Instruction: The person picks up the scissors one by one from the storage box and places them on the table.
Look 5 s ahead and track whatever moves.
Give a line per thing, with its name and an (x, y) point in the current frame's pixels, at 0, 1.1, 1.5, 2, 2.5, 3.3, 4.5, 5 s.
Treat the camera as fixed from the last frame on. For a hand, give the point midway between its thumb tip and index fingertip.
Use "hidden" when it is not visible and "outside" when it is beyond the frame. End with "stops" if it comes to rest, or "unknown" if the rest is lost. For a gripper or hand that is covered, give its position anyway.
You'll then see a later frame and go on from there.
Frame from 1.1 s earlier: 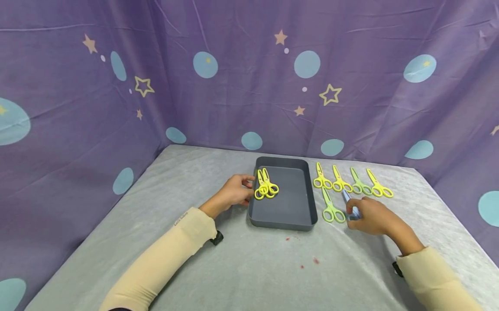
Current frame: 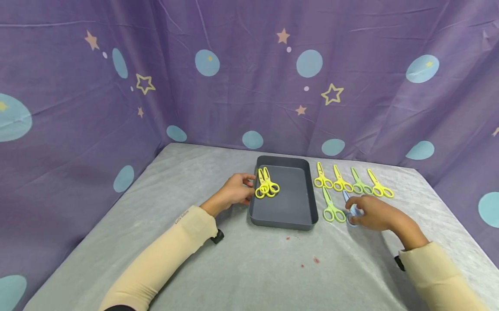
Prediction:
right hand: (341, 217) (298, 186) (282, 184) (266, 191) (258, 194) (264, 194) (269, 200) (270, 199)

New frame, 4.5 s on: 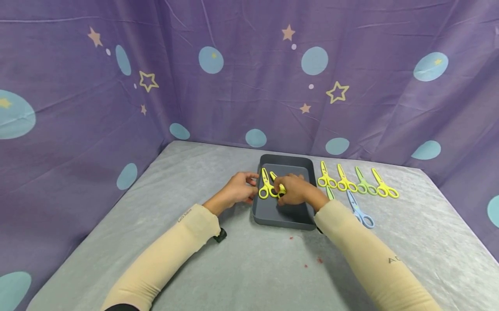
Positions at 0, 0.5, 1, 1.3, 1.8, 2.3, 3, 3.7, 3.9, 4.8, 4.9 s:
yellow scissors: (278, 184) (279, 182) (284, 179) (288, 179) (296, 178) (311, 179) (336, 184) (355, 192) (357, 193) (382, 205) (383, 207)
right hand: (272, 199) (274, 198) (277, 195) (280, 195) (287, 196) (302, 197) (324, 200) (342, 206) (345, 207) (369, 220) (369, 221)

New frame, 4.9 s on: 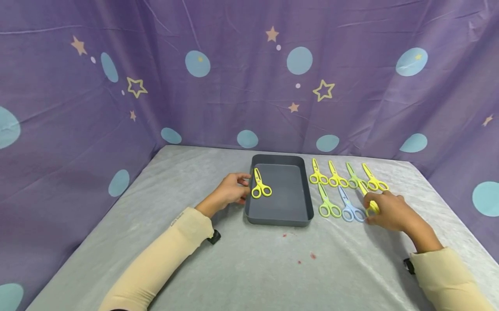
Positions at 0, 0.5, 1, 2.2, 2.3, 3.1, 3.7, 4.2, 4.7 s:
right hand: (359, 216) (361, 221) (356, 218) (341, 206) (336, 201) (290, 188) (269, 194) (258, 199) (253, 198)

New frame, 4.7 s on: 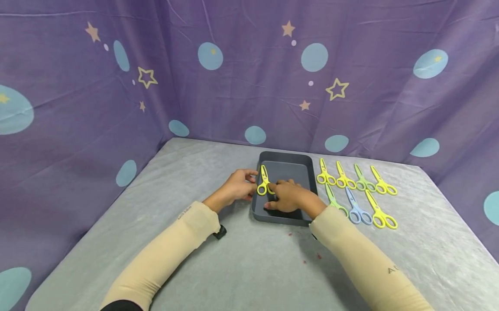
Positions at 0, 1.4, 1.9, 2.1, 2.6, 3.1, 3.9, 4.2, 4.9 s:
yellow scissors: (266, 182) (273, 183) (274, 184) (274, 184) (274, 185) (276, 180) (298, 170) (310, 167) (344, 171)
right hand: (260, 196) (261, 197) (264, 198) (264, 200) (264, 201) (267, 198) (286, 186) (298, 185) (331, 188)

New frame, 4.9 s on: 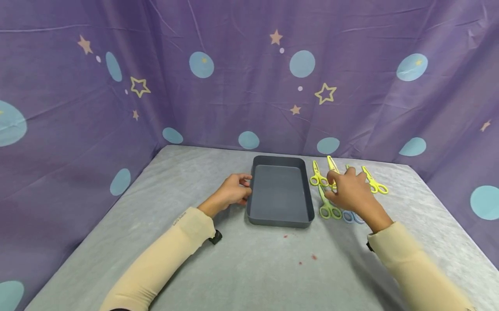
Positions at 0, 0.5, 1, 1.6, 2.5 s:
yellow scissors: (334, 172) (360, 181) (382, 193) (389, 207) hidden
right hand: (323, 189) (347, 196) (369, 208) (378, 220) unknown

